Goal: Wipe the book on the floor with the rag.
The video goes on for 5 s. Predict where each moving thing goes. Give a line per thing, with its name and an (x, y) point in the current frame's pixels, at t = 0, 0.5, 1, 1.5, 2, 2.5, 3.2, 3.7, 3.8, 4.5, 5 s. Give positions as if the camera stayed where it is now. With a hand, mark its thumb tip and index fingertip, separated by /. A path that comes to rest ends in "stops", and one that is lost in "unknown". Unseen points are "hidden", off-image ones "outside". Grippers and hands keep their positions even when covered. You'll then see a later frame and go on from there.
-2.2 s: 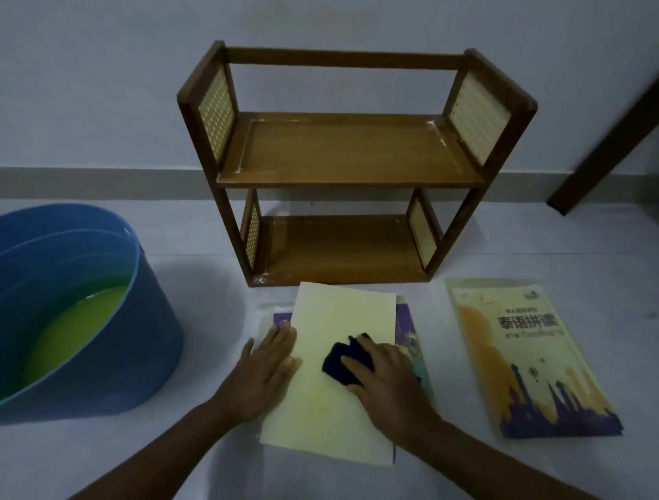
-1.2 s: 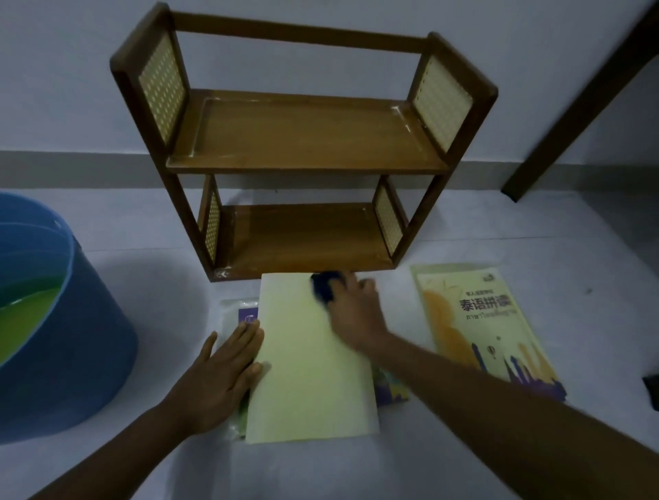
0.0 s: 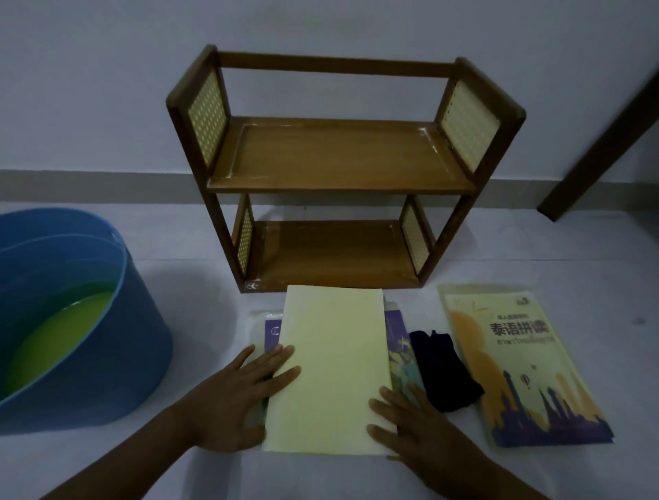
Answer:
dark blue rag: (445, 369) (445, 369) (445, 369) (445, 369) (445, 369) (421, 318) (273, 384) (265, 409) (327, 347) (431, 363) (435, 371)
yellow book with purple skyline: (329, 369) (359, 278) (379, 290) (528, 361) stops
purple book in plastic sleeve: (399, 359) (399, 359) (399, 359) (399, 359) (399, 359) (342, 374) (339, 372) (338, 372) (328, 379) (337, 369) (336, 372)
left hand: (277, 431)/(297, 361) (283, 284)/(294, 276) (358, 313)/(336, 289) (496, 345)/(473, 318) (412, 345)/(412, 296) (289, 417)/(275, 328) (283, 433)/(274, 333) (279, 446)/(271, 338) (281, 440)/(271, 337) (357, 455)/(351, 378) (355, 426)/(330, 401)
right hand: (380, 453)/(363, 423) (449, 260)/(454, 217) (439, 303)/(444, 278) (571, 346)/(579, 322) (478, 367)/(489, 319) (420, 340)/(421, 303) (283, 414)/(266, 378) (284, 441)/(264, 423) (348, 367)/(333, 341) (431, 419)/(424, 375) (429, 379)/(420, 345)

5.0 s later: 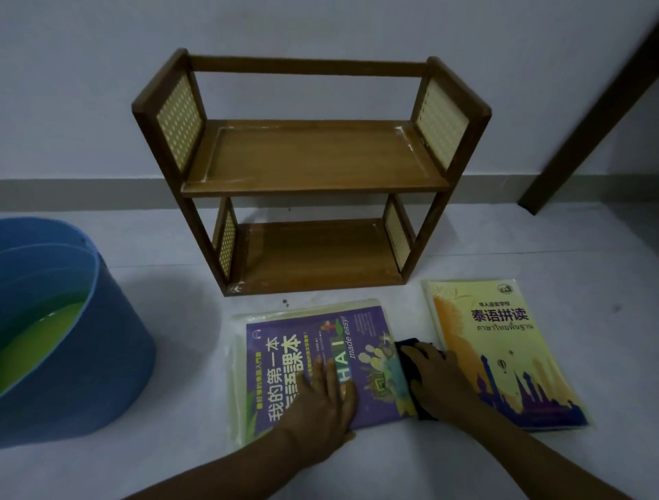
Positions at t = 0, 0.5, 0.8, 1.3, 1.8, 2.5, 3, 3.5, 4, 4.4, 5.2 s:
dark blue rag: (414, 366) (425, 375) (425, 375) (406, 362) (274, 439) (349, 314) (406, 348) (438, 371) stops
purple book in plastic sleeve: (321, 371) (347, 313) (330, 369) (322, 380) (318, 382) (318, 385) (325, 377) (347, 297) (363, 299) (513, 349) (500, 352)
left hand: (339, 425)/(315, 401) (327, 278)/(334, 272) (274, 334)/(277, 353) (283, 402)/(267, 322) (277, 407)/(262, 326) (264, 443)/(285, 358) (295, 451)/(323, 433) (270, 275)/(289, 254) (307, 320)/(307, 296) (464, 329)/(475, 317) (300, 407)/(274, 327)
right hand: (412, 374)/(403, 341) (411, 354)/(409, 334) (366, 342)/(364, 336) (412, 383)/(412, 356) (305, 454)/(281, 440) (365, 328)/(358, 305) (414, 362)/(410, 335) (398, 325)/(401, 294) (426, 307)/(435, 292) (547, 319)/(562, 294) (416, 373)/(425, 361)

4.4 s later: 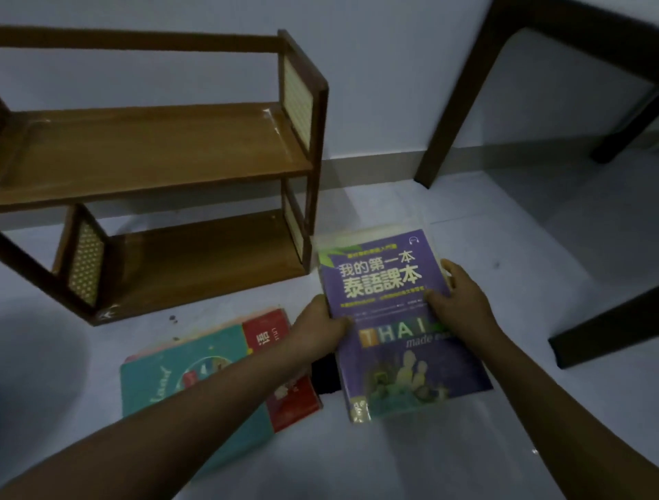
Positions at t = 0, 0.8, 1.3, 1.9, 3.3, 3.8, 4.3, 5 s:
dark blue rag: (325, 376) (325, 376) (254, 298) (205, 324) (272, 365) (272, 365) (256, 353) (121, 411)
teal and red Thailand book: (211, 379) (211, 379) (181, 399) (173, 404) (131, 371) (197, 400) (201, 405) (193, 399)
left hand: (350, 314)/(360, 300) (175, 442)/(146, 353) (145, 485)/(124, 381) (143, 484)/(119, 374) (129, 309)/(154, 312) (149, 419)/(139, 443) (177, 448)/(146, 364) (171, 453)/(142, 361)
right hand: (425, 290)/(438, 263) (315, 367)/(328, 351) (293, 306)/(304, 266) (235, 331)/(235, 310) (299, 318)/(291, 313) (239, 348)/(251, 313) (302, 338)/(299, 320) (178, 411)/(159, 397)

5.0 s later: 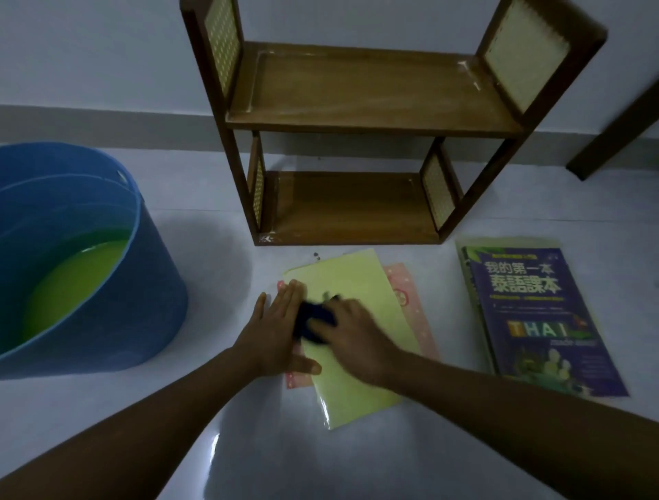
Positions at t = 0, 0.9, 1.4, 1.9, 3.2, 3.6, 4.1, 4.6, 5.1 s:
dark blue rag: (314, 320) (435, 291) (436, 296) (456, 310) (456, 310) (456, 310) (361, 314) (291, 354) (383, 338)
teal and red Thailand book: (355, 328) (359, 333) (368, 333) (385, 297) (553, 316) stops
pink My Melody notebook: (410, 309) (410, 309) (410, 309) (410, 309) (410, 309) (410, 309) (358, 329) (357, 330) (346, 336)
left hand: (324, 366)/(301, 284) (332, 405)/(358, 354) (353, 399)/(383, 334) (372, 320)/(381, 306) (515, 281)/(522, 261) (406, 290)/(382, 244) (314, 374)/(292, 288) (300, 383)/(286, 303) (302, 379)/(292, 296)
right hand: (329, 334)/(313, 318) (434, 328)/(438, 302) (435, 309)/(435, 286) (468, 291)/(459, 263) (621, 304)/(622, 275) (454, 304)/(457, 263) (372, 351)/(357, 319) (300, 385)/(278, 366) (395, 345)/(379, 322)

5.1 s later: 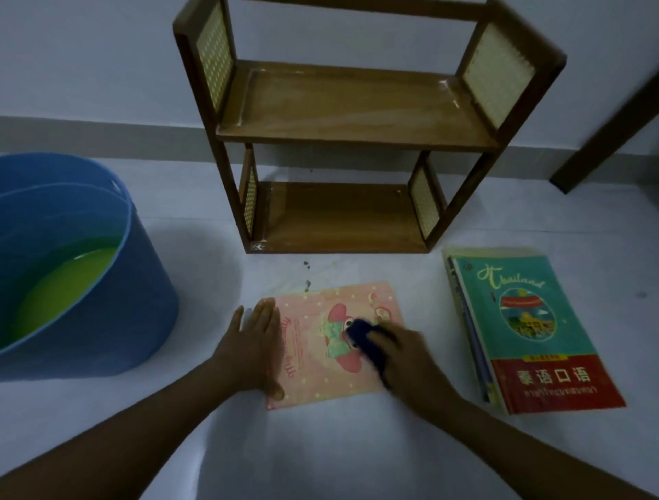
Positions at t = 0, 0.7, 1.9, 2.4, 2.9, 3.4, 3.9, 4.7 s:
dark blue rag: (369, 345) (416, 323) (297, 416) (283, 325) (352, 333) (441, 318) stops
pink My Melody notebook: (332, 343) (367, 259) (331, 339) (325, 337) (320, 340) (327, 338) (357, 318) (352, 274)
left hand: (289, 386)/(281, 304) (351, 239)/(355, 241) (294, 358)/(280, 291) (293, 356)/(279, 286) (295, 359)/(277, 285) (298, 362)/(280, 284) (303, 336)/(312, 292) (304, 275)/(302, 266)
right hand: (381, 353)/(366, 331) (437, 301)/(443, 278) (328, 443)/(297, 433) (298, 340)/(280, 323) (371, 367)/(356, 334) (363, 336)/(375, 319) (398, 293)/(385, 284) (409, 289)/(401, 283)

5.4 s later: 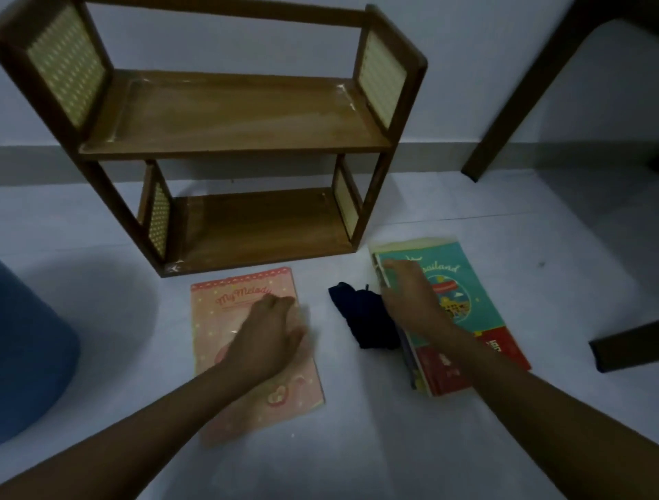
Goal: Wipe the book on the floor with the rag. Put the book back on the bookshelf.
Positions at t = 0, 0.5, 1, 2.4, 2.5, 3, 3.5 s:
purple book in plastic sleeve: (409, 356) (409, 356) (435, 328) (188, 381) (191, 392) (238, 229) (255, 283)
teal and red Thailand book: (453, 314) (447, 316) (471, 305) (260, 345) (261, 346) (259, 330) (256, 339)
pink My Melody notebook: (255, 353) (264, 330) (264, 330) hidden hidden hidden hidden
left hand: (303, 326)/(295, 298) (416, 298)/(399, 297) (440, 283)/(422, 264) (213, 323)/(203, 326) (212, 328)/(198, 335) (214, 307)/(206, 281) (212, 342)/(199, 302)
right hand: (387, 291)/(386, 267) (460, 299)/(473, 306) (492, 290)/(498, 274) (280, 311)/(296, 295) (281, 312)/(296, 303) (284, 320)/(281, 293) (289, 344)/(291, 308)

